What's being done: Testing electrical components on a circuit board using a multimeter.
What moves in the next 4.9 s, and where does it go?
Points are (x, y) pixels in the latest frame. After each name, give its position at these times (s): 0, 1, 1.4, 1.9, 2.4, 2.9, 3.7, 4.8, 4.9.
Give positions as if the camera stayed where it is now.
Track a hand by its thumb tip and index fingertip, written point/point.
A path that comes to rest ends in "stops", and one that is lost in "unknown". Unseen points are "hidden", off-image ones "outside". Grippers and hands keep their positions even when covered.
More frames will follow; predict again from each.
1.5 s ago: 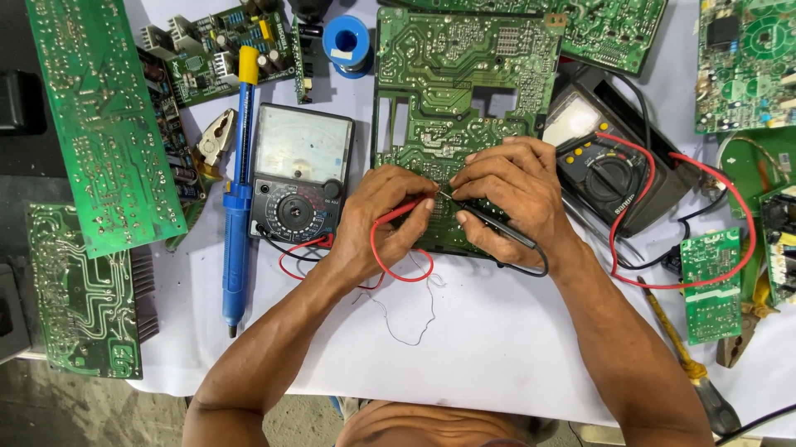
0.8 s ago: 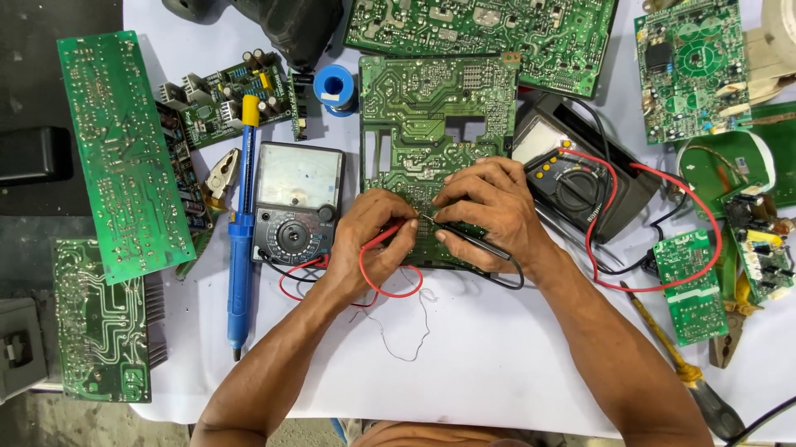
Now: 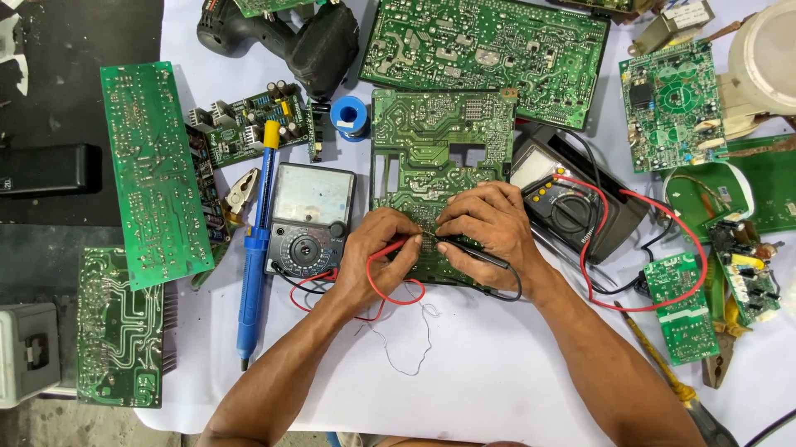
red multimeter probe: (391, 248) (388, 250) (382, 245) (383, 245) (387, 249) (378, 244) stops
black multimeter probe: (475, 252) (470, 255) (468, 248) (469, 252) (470, 251) (468, 249) (457, 255) stops
left hand: (420, 237)/(420, 233) (417, 245)/(416, 240) (408, 243)/(408, 233) (407, 242)/(408, 232) (403, 248)/(405, 233) (398, 243)/(402, 233) (401, 235)/(405, 228) stops
right hand: (435, 242)/(439, 237) (432, 243)/(436, 238) (431, 238)/(435, 231) (430, 236)/(434, 228) (436, 236)/(441, 229) (434, 241)/(433, 232) (423, 240)/(424, 233) stops

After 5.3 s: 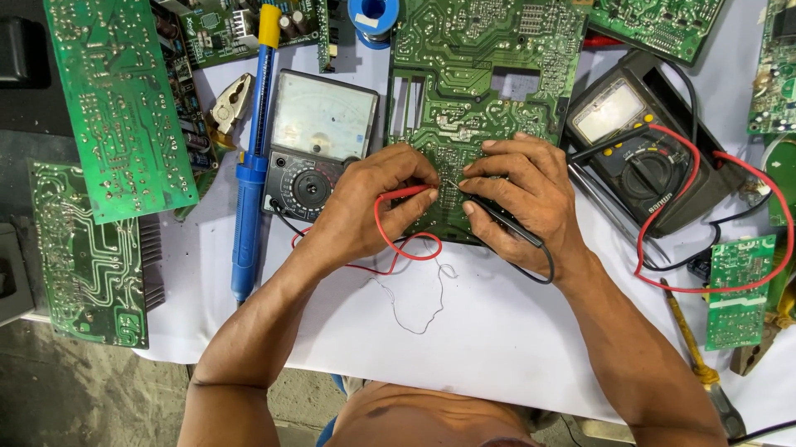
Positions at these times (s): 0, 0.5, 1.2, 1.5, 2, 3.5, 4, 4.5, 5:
right hand: (464, 199)/(462, 189) (463, 198)/(463, 189) (456, 200)/(456, 187) (456, 203)/(457, 192) (457, 204)/(456, 194) (456, 214)/(456, 204) (457, 208)/(457, 199) (461, 205)/(460, 195) (483, 187)/(483, 177)

